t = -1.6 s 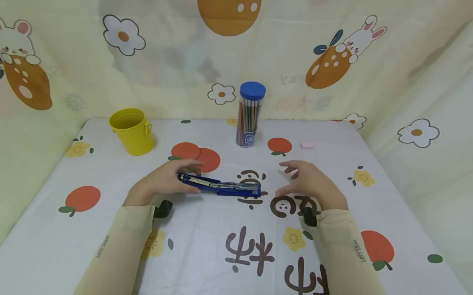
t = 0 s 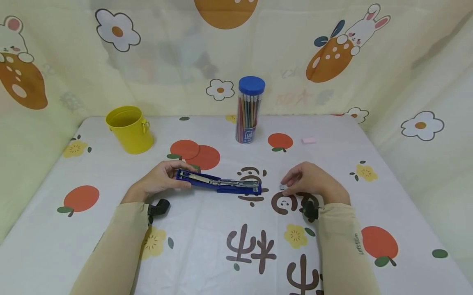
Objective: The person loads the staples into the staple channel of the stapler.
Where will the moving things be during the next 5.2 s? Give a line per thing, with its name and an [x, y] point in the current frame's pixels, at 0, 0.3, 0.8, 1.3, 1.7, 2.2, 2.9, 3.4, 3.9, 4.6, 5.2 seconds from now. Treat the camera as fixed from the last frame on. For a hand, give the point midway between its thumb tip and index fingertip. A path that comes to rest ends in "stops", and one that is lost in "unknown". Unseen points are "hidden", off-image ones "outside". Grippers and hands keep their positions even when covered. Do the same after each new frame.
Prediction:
blue stapler: [219, 185] [219, 185] [219, 185] [219, 185] [219, 184] [219, 184] [219, 185] [218, 185] [219, 185] [222, 182] [237, 180]
small strip of silver staples: [283, 187] [283, 187] [281, 186] [272, 179] [257, 180] [252, 183] hidden hidden hidden hidden hidden
left hand: [201, 178] [202, 178] [202, 178] [202, 178] [202, 178] [202, 178] [201, 178] [201, 177] [201, 178] [208, 167] [247, 165]
right hand: [289, 188] [287, 187] [286, 186] [279, 180] [265, 181] [259, 184] [259, 186] [259, 186] [257, 182] [257, 180] [261, 175]

